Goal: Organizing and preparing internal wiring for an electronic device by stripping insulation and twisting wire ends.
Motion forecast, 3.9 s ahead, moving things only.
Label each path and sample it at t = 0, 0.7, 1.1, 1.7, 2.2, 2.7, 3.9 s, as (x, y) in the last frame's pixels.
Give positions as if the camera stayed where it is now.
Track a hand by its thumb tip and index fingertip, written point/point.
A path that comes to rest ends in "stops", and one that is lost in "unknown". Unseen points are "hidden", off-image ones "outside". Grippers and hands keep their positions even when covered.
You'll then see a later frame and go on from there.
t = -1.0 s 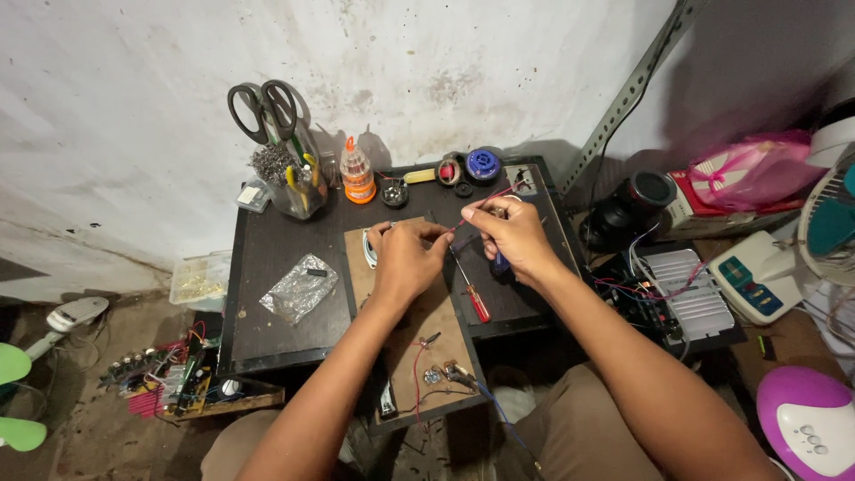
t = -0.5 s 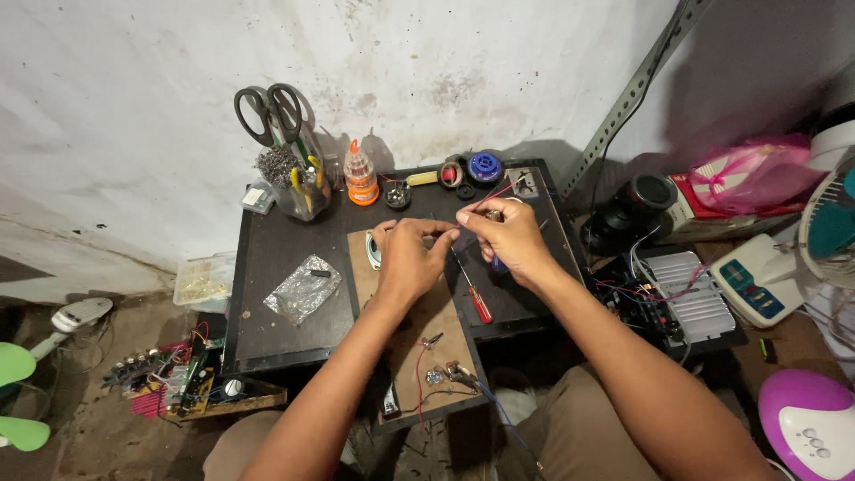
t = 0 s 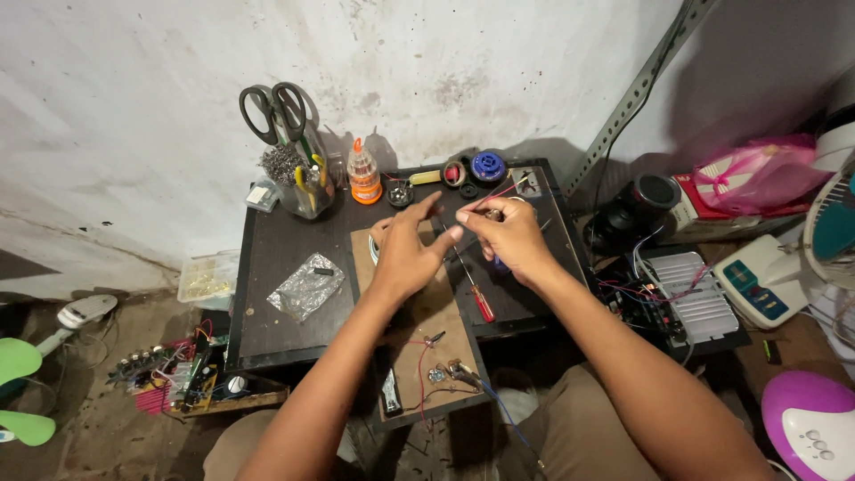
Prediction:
red and black wire pair: (478, 203) (445, 238) (467, 247) (451, 254) (430, 258) (436, 247) (469, 216)
left hand: (460, 232)/(439, 195) (441, 218)/(441, 206) (371, 225)/(364, 218) (383, 224)/(378, 225) (430, 252)/(434, 249) (436, 254)/(437, 248) (404, 212)/(401, 202)
right hand: (462, 218)/(462, 209) (425, 244)/(420, 226) (492, 264)/(484, 244) (466, 250)/(462, 238) (421, 247)/(420, 239) (432, 240)/(433, 235) (487, 202)/(491, 194)

